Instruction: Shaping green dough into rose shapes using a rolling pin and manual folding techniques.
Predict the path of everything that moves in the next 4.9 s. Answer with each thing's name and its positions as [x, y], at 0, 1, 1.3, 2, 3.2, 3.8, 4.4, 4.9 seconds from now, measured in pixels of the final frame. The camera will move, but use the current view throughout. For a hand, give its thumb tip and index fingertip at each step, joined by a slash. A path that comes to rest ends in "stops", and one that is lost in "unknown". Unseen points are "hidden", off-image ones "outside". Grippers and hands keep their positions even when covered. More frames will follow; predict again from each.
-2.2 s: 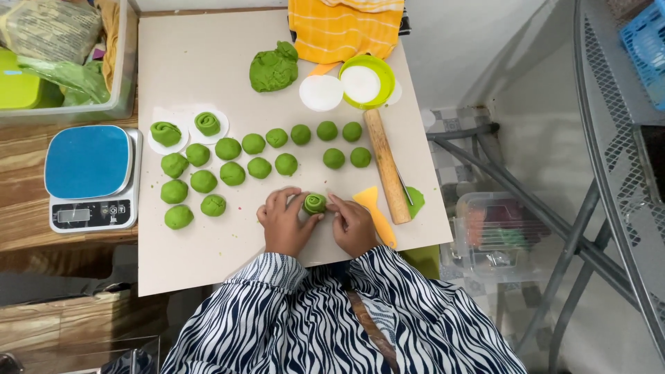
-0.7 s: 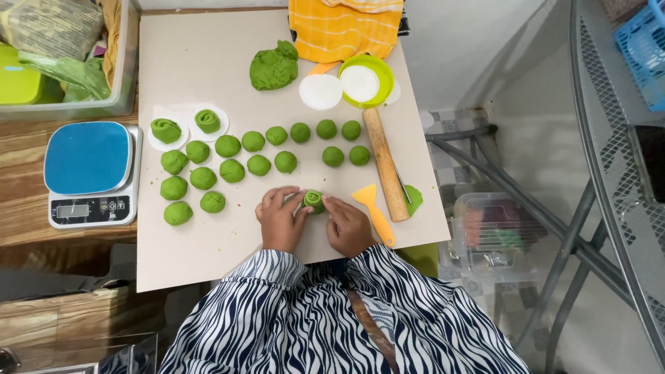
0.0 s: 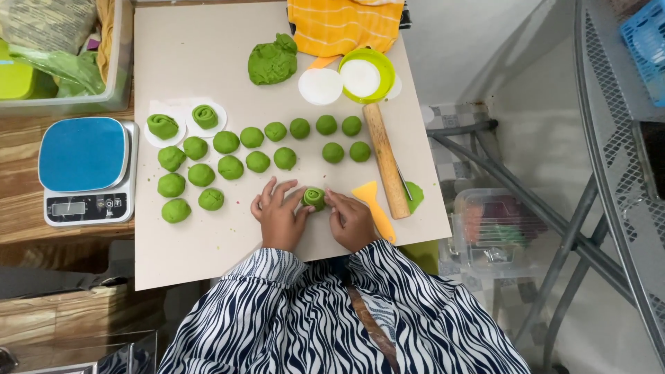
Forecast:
right hand: [334, 208]/[325, 190] [335, 206]/[327, 184] [337, 205]/[329, 185] [334, 207]/[327, 187] [314, 223]/[323, 195] [318, 220]/[325, 197] [324, 218]/[325, 194] [338, 213]/[333, 197]

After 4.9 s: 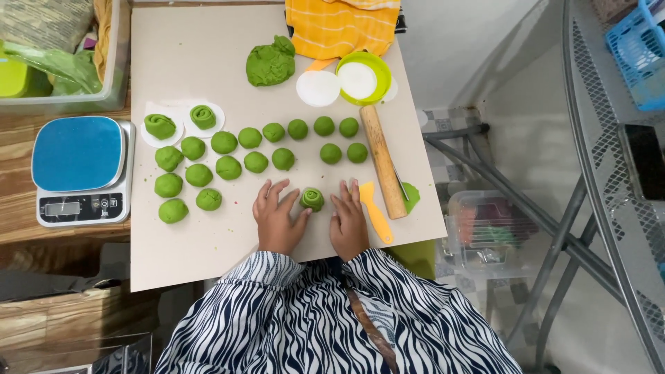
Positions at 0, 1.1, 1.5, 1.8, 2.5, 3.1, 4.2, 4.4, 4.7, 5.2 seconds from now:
right hand: [336, 213]/[331, 197] [334, 215]/[326, 195] [332, 218]/[324, 196] [329, 218]/[323, 193] [328, 218]/[321, 192] [311, 211]/[315, 186] [329, 212]/[328, 192] [330, 213]/[326, 193] stops

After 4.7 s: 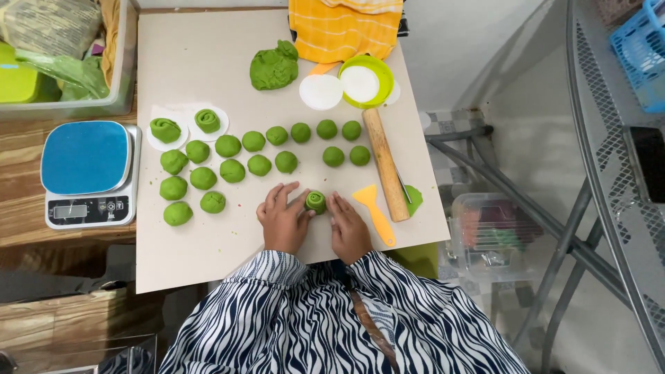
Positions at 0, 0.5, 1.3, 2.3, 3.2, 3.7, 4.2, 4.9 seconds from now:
stack of white paper circles: [321, 91] [321, 91] [321, 91] [321, 91] [310, 88] [317, 101] [284, 184] [258, 199]
left hand: [312, 212]/[309, 193] [311, 214]/[306, 197] [314, 209]/[304, 191] [327, 115]/[319, 109] [317, 111]/[310, 107] [311, 107]/[289, 108] [285, 187]/[265, 174] [250, 201]/[240, 185]
right hand: [334, 218]/[328, 197] [336, 219]/[331, 198] [327, 212]/[329, 189] [321, 101]/[325, 95] [322, 111]/[319, 100] [344, 100]/[333, 101] [307, 184]/[318, 160] [310, 186]/[317, 181]

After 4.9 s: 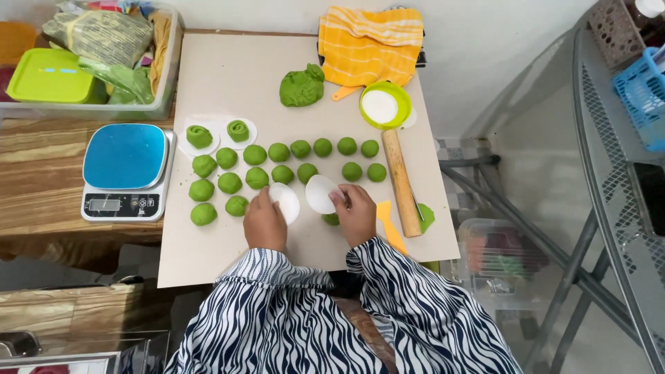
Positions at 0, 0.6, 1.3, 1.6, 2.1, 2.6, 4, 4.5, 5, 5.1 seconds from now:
green dough rose: [331, 217] [331, 217] [331, 217] [331, 217] [331, 217] [331, 217] [333, 211] [333, 211] [319, 220] [313, 225]
single white paper circle: [323, 194] [315, 229] stops
yellow plastic scraper: [390, 225] [390, 225] [389, 225] [388, 227] [376, 230] [369, 232] [361, 226] [361, 226] [352, 233] [344, 236]
left hand: [274, 205]/[266, 190] [311, 245]/[314, 232] [315, 248]/[320, 229] [309, 247]/[316, 231] [327, 222]/[319, 204] [335, 220]/[329, 196] [330, 219]/[326, 197] [328, 219]/[324, 197] [316, 230]/[306, 206] [309, 235]/[299, 211]
right hand: [333, 194]/[339, 190] [322, 225]/[331, 220] [384, 243]/[401, 236] [387, 245]/[404, 237] [383, 248]/[389, 246] [382, 240]/[379, 236] [378, 230]/[372, 226] [378, 230]/[372, 226] [371, 238]/[366, 234] [364, 240]/[358, 236]

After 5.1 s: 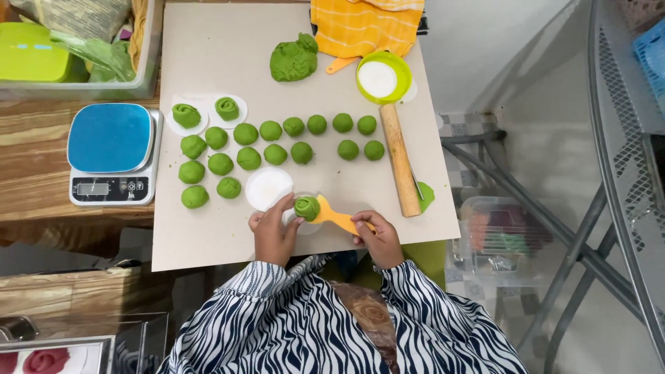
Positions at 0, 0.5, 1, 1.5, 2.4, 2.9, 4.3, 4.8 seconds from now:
yellow plastic scraper: [338, 218] [332, 222] [335, 223] [362, 205] [370, 199] stops
left hand: [302, 218]/[291, 194] [297, 223]/[289, 203] [303, 222]/[294, 200] [306, 222]/[295, 204] [302, 224]/[298, 207] [302, 225]/[298, 207] [308, 226]/[299, 200] [304, 225]/[298, 192]
right hand: [359, 223]/[353, 219] [351, 223]/[345, 221] [351, 223]/[345, 219] [373, 214]/[371, 203] [305, 225]/[306, 200] [308, 219]/[311, 199] [337, 200]/[331, 188] [327, 200]/[321, 189]

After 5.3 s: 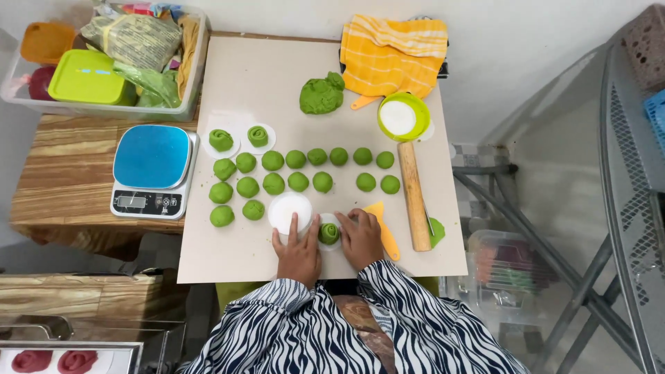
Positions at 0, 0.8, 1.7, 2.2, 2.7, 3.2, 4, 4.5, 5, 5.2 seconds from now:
green dough rose: [328, 233] [328, 233] [331, 226] [307, 163] [291, 128] [292, 134] stops
single white paper circle: [328, 232] [328, 232] [331, 224] [306, 163] [291, 128] [292, 133] [293, 138] stops
left hand: [314, 248]/[317, 215] [326, 249]/[318, 218] [328, 239]/[320, 218] [303, 174]/[295, 155] [284, 141]/[276, 124] [281, 146]/[266, 127] [288, 231]/[289, 219] [306, 237]/[302, 221] [299, 236]/[301, 219] [283, 225]/[290, 212]
right hand: [343, 227]/[336, 214] [342, 227]/[344, 227] [350, 219]/[346, 216] [320, 158]/[320, 154] [287, 121]/[301, 117] [290, 129]/[307, 117] [335, 200]/[336, 191] [317, 236]/[311, 221] [303, 276]/[301, 255] [307, 306]/[301, 269]

